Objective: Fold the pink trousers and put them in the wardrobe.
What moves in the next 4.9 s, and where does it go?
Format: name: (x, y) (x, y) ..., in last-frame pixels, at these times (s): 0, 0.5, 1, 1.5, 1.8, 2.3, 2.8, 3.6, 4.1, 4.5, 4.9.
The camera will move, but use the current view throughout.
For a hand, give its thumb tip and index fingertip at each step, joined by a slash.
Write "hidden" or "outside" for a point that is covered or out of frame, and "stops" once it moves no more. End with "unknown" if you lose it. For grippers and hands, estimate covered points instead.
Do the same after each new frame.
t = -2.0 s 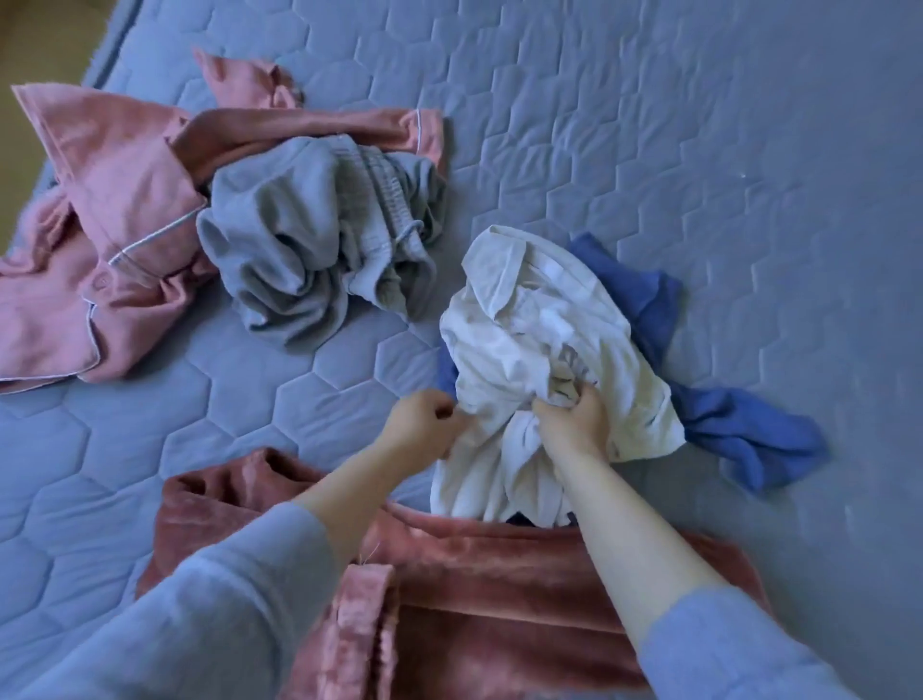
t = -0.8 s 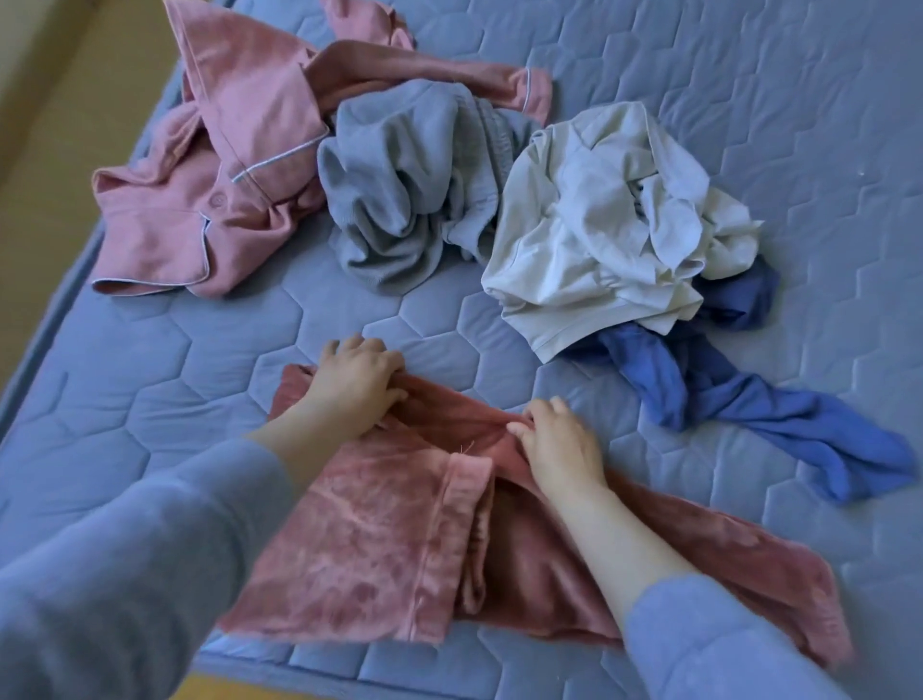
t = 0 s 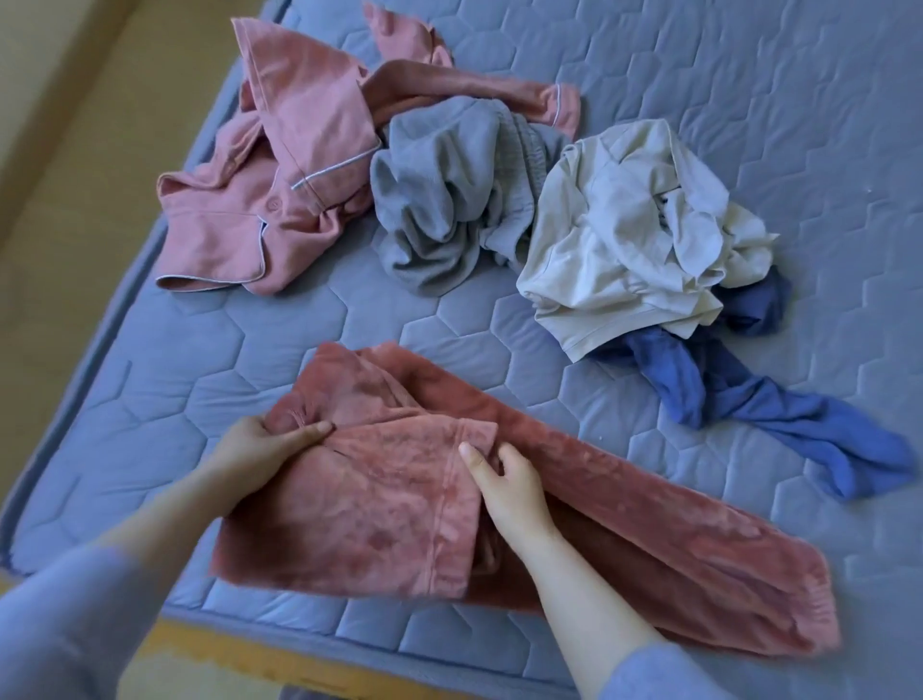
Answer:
pink velvet trousers: (483, 505) (491, 517) (526, 521) (552, 477) (623, 492) (744, 633) outside (225, 607) (306, 509) (359, 509) (358, 512)
left hand: (330, 423)/(310, 444) (435, 489)/(430, 457) (576, 466)/(573, 428) (749, 547)/(739, 506) (777, 554)/(771, 525) (840, 556)/(822, 551) (616, 570)/(674, 574) (189, 462)/(217, 491) (236, 472)/(243, 495) (248, 486)/(257, 498) (274, 492)/(281, 460)
right hand: (463, 448)/(471, 466) (556, 490)/(560, 489) (678, 556)/(699, 541) (776, 615)/(810, 608) (787, 615)/(799, 624) (887, 682)/(914, 681) outside (114, 623)/(156, 561) (336, 553)/(318, 517) (411, 567)/(440, 502) (410, 502)/(445, 447)

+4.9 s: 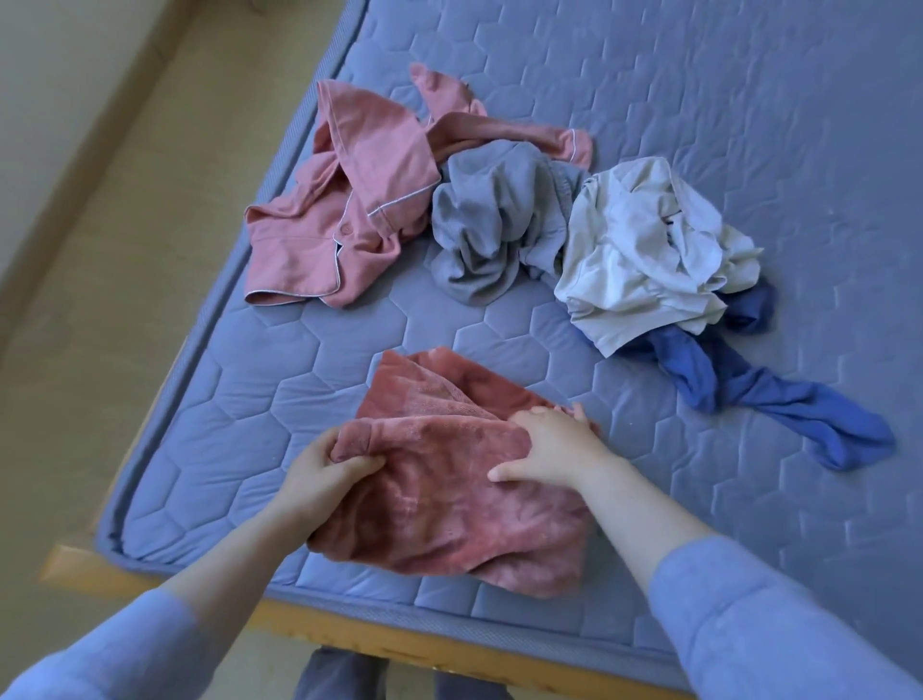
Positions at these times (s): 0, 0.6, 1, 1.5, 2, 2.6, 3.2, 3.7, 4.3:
pink velvet trousers: (454, 476) (470, 469) (471, 468) (529, 446) hidden hidden hidden hidden hidden
left hand: (383, 462)/(378, 439) (396, 437)/(371, 437) (406, 444)/(366, 467) (403, 378)/(378, 399) unknown
right hand: (486, 473)/(505, 430) (545, 428)/(574, 425) (542, 496)/(562, 500) (667, 465)/(667, 452) unknown

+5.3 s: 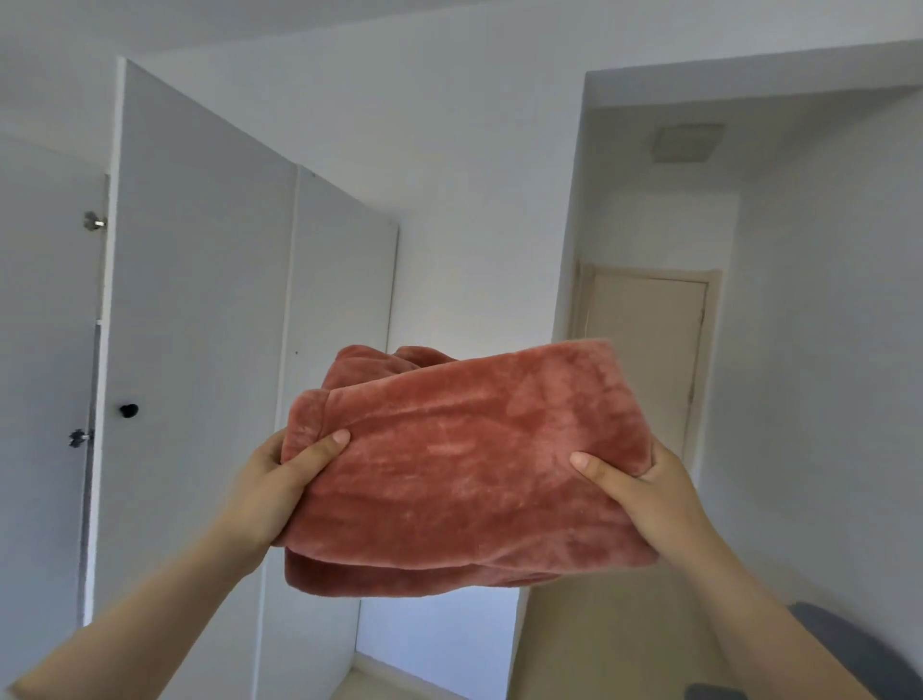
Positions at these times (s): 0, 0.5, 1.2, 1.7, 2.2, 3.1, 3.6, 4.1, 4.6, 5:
pink velvet trousers: (466, 465) (388, 424) (193, 400) outside outside outside (56, 327) (131, 302) (167, 316) (172, 317)
left hand: (352, 434)/(340, 429) (306, 407)/(292, 406) (118, 384)/(90, 389) outside outside outside outside (85, 289)/(92, 294) (141, 296)/(151, 307) (153, 304)/(149, 298)
right hand: (576, 461)/(588, 425) (458, 413)/(470, 397) (279, 373)/(284, 361) (58, 371)/(66, 355) outside (10, 326)/(23, 323) (112, 314)/(125, 309) (174, 286)/(183, 281) (164, 305)/(181, 308) (166, 326)/(169, 302)

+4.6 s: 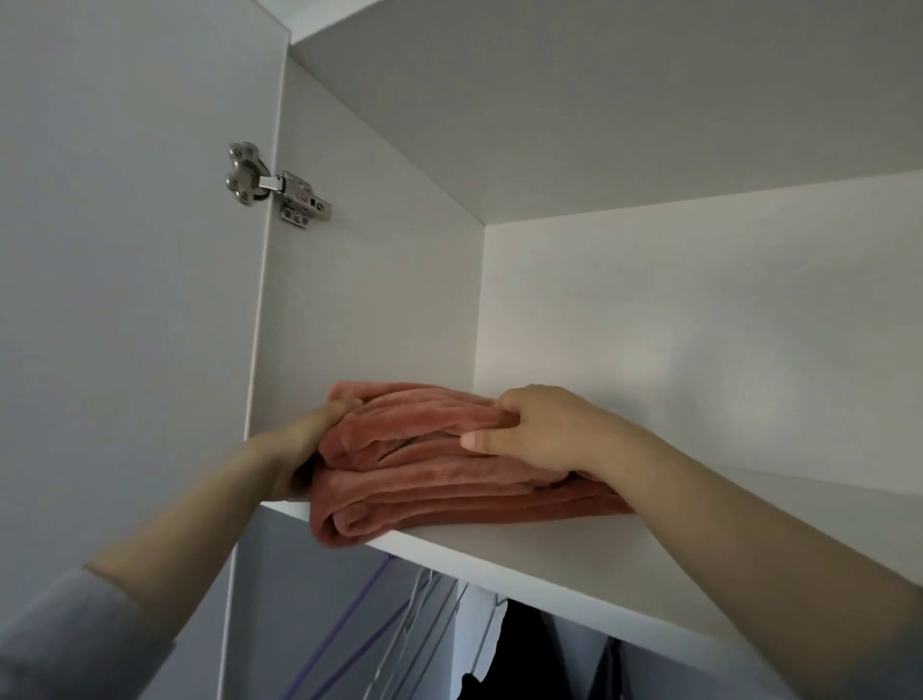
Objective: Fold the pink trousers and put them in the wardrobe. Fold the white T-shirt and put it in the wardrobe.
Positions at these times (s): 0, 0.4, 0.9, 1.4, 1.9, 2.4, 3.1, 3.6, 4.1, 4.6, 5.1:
pink velvet trousers: (440, 462) (438, 457) (462, 446) (450, 442) (472, 432) (485, 424) (407, 420) hidden hidden hidden hidden
left hand: (364, 399)/(384, 429) (378, 417)/(355, 396) (421, 430)/(434, 386) (433, 453)/(442, 424) (461, 458)/(465, 431) (481, 451)/(482, 419) (616, 460)/(619, 424) unknown
right hand: (458, 436)/(492, 436) (463, 515)/(445, 416) (488, 502)/(479, 410) (461, 488)/(451, 434) (516, 454)/(494, 408) (521, 473)/(509, 441) (719, 447)/(709, 425) unknown

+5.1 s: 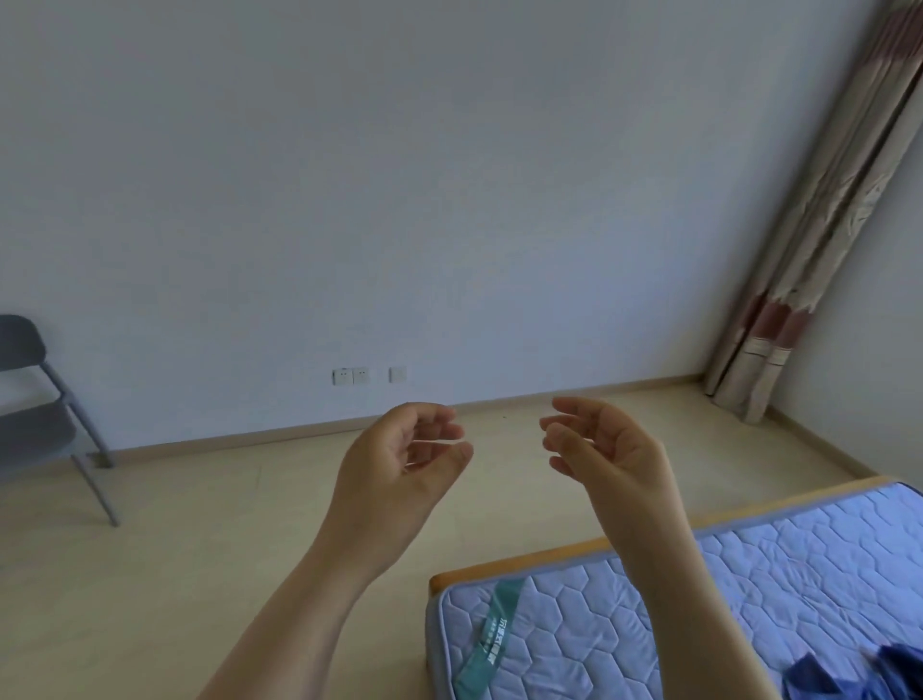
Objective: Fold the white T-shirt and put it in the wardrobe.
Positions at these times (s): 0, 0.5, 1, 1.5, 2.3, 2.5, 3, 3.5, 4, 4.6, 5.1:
left hand: (466, 447)/(460, 420) (411, 380)/(412, 369) (379, 338)/(382, 332) (451, 290)/(454, 287) (564, 280)/(569, 278) (605, 286)/(610, 283) (700, 304)/(705, 300) (792, 315)/(798, 314) (907, 349)/(915, 348) outside outside
right hand: (550, 433)/(548, 408) (468, 384)/(467, 369) (429, 356)/(429, 347) (489, 313)/(491, 306) (580, 304)/(586, 301) (623, 313)/(629, 309) (720, 334)/(726, 331) (800, 345)/(806, 344) (922, 389)/outside outside outside

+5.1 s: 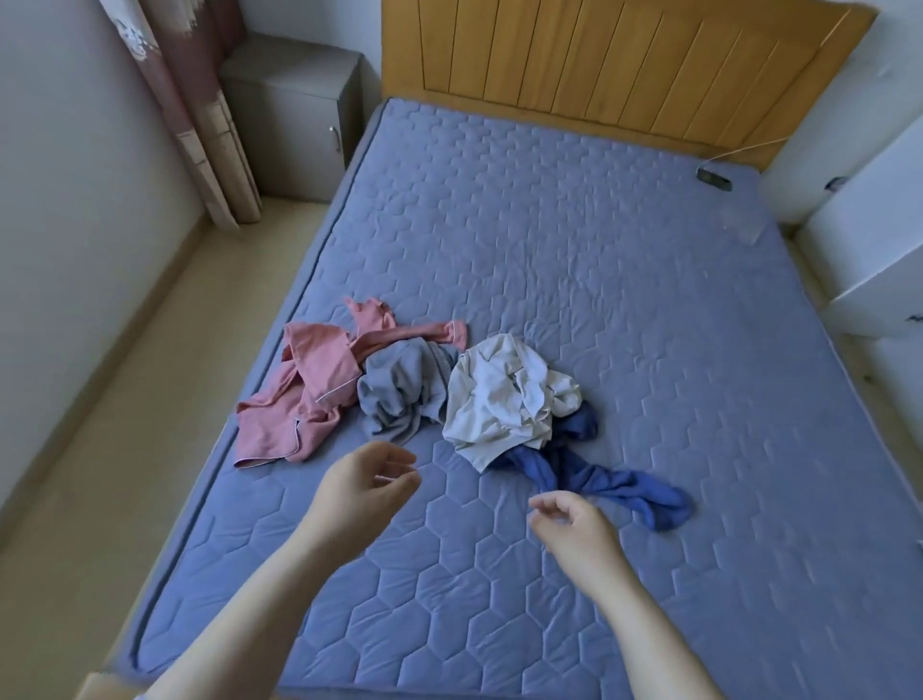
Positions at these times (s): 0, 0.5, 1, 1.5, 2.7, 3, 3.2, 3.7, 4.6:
white T-shirt: (505, 397) (505, 397) (505, 397) (506, 396) (577, 359) (566, 370) (531, 363) (485, 363) (587, 333)
left hand: (414, 473)/(415, 461) (422, 451)/(426, 443) (433, 450)/(436, 445) (440, 454)/(445, 448) (584, 369)/(528, 290) (568, 322)/(539, 344) (540, 241)/(515, 287) (630, 49)/(618, 120) (653, 222)/(570, 277)
right hand: (531, 515)/(526, 507) (521, 463)/(519, 454) (516, 435)/(514, 429) (518, 435)/(515, 425) (826, 140)/(781, 92) outside outside (677, 181)/(666, 120) outside

